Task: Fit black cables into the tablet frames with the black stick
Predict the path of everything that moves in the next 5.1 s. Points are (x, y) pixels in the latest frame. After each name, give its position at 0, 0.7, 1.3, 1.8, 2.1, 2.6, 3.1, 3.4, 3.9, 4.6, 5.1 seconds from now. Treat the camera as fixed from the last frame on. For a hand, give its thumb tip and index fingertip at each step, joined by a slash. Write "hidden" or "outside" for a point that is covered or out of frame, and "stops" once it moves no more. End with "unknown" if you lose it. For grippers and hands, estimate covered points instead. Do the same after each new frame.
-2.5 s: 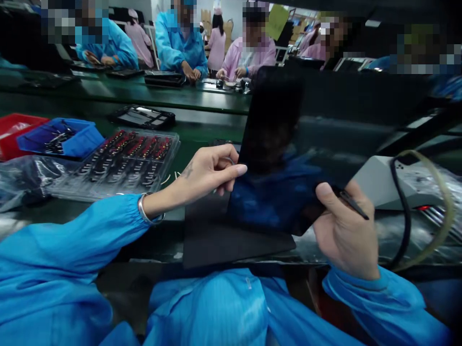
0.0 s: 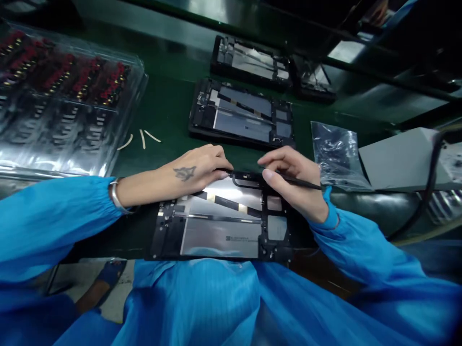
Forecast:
tablet frame with black screen: (222, 217) (222, 217) (222, 217) (222, 217) (222, 217) (222, 217) (222, 217) (226, 197) (244, 178) (345, 140) (285, 173)
black stick tweezers: (292, 181) (273, 173) (272, 173) (272, 173) (272, 172) (286, 163) (318, 149) (361, 216) (296, 207) (405, 208) (358, 197)
black flex cable: (244, 183) (243, 184) (244, 184) (244, 183) (244, 182) (244, 183) (244, 183) (244, 183) (259, 125) hidden hidden
left hand: (229, 173)/(234, 171) (227, 172)/(232, 172) (226, 172)/(230, 173) (225, 172)/(230, 172) (226, 172)/(233, 170) (221, 175)/(234, 178) (234, 176)/(234, 172) (234, 163)/(229, 162) (248, 128)/(248, 121) (265, 141)/(232, 150) (254, 126)/(221, 151)
right hand: (264, 171)/(258, 162) (257, 175)/(252, 170) (257, 175)/(252, 170) (258, 175)/(252, 170) (258, 175)/(253, 170) (271, 160)/(268, 155) (327, 126)/(290, 141) (336, 210)/(315, 177) (269, 215)/(254, 219) (359, 175)/(375, 146) (330, 177)/(321, 155)

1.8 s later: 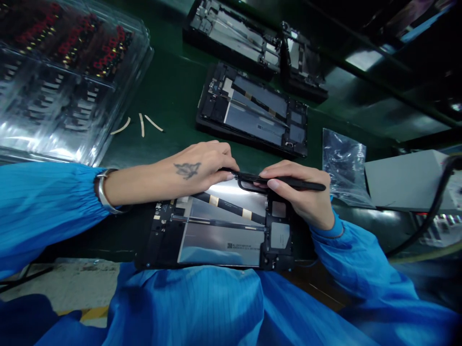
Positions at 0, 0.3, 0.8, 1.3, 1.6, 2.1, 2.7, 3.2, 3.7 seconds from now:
tablet frame with black screen: (220, 221) (220, 221) (220, 221) (220, 221) (227, 199) (254, 184) (404, 164) (306, 187) (252, 186)
black stick tweezers: (285, 182) (285, 181) (302, 173) (342, 163) (395, 252) (310, 225) (444, 247) (383, 223) hidden
black flex cable: (248, 187) (248, 187) (249, 187) (249, 187) (249, 187) (278, 127) hidden hidden hidden
left hand: (231, 173)/(236, 173) (232, 174)/(239, 172) (227, 177)/(241, 182) (240, 179)/(240, 174) (242, 164)/(236, 163) (271, 130)/(270, 121) (309, 153)/(261, 159) (286, 130)/(238, 154) (279, 152)/(256, 118)
right hand: (267, 181)/(263, 176) (267, 181)/(263, 176) (284, 167)/(282, 162) (359, 139)/(310, 149) (363, 239)/(348, 199) (276, 228)/(263, 234) (394, 201)/(427, 173) (353, 197)/(348, 172) unknown

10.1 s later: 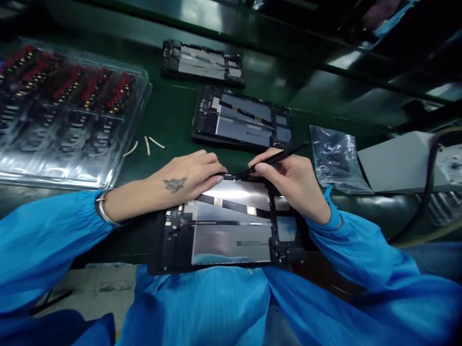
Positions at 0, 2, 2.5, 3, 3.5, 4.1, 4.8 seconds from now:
black stick tweezers: (273, 160) hidden hidden hidden (268, 158) (262, 165) (255, 165)
black flex cable: hidden hidden (21, 101) outside (237, 156) (237, 148) (225, 149)
white paper backing strip: hidden hidden hidden hidden (238, 139) (241, 144) (144, 142)
left hand: (222, 179)/(226, 174) (15, 90)/(18, 86) (11, 80)/(21, 84) outside (233, 210)/(242, 203) (230, 161)/(227, 158) (117, 146)/(140, 142)

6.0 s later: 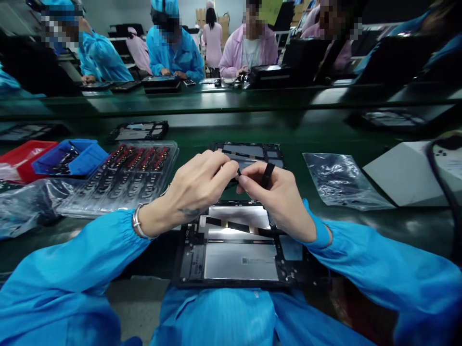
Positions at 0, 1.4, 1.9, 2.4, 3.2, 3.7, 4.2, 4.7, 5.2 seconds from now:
black stick tweezers: (266, 176) (252, 210) (271, 190) (260, 195) (289, 207) (287, 206) stops
black flex cable: (238, 174) hidden (235, 195) (223, 187) (248, 210) (251, 210) stops
left hand: (232, 173)/(234, 172) (150, 282)/(161, 272) (229, 197)/(215, 212) (223, 189)/(223, 190) (218, 201)/(223, 202) (229, 216)/(236, 210) (228, 216)/(235, 213) (229, 215)/(235, 211) (229, 213)/(245, 207)
right hand: (237, 178)/(241, 184) (234, 212)/(237, 216) (236, 193)/(240, 201) (233, 194)/(237, 200) (270, 209)/(274, 214) stops

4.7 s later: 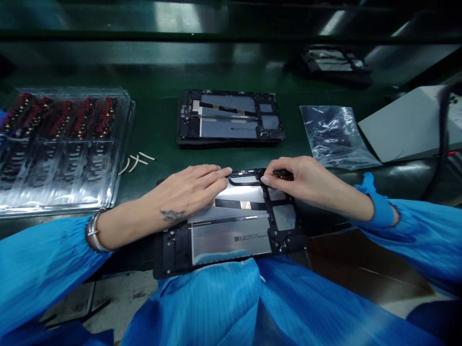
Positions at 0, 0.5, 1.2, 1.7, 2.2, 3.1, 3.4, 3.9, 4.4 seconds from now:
tablet frame with black screen: (230, 219) (230, 219) (230, 219) (230, 219) (226, 222) (245, 164) (382, 110) (263, 169) (322, 109)
black stick tweezers: (282, 175) (281, 174) (277, 174) (275, 175) hidden hidden (456, 201) (344, 173) (447, 184)
left hand: (216, 192)/(223, 185) (216, 190)/(235, 180) (216, 191)/(233, 182) (224, 186)/(242, 180) (242, 172)/(239, 175) (238, 133)/(234, 141) (233, 180)/(196, 188) (206, 141)/(193, 177) (224, 151)/(208, 150)
right hand: (262, 178)/(266, 183) (262, 176)/(268, 182) (260, 177)/(266, 183) (262, 175)/(266, 179) (312, 318)/(224, 263) unknown

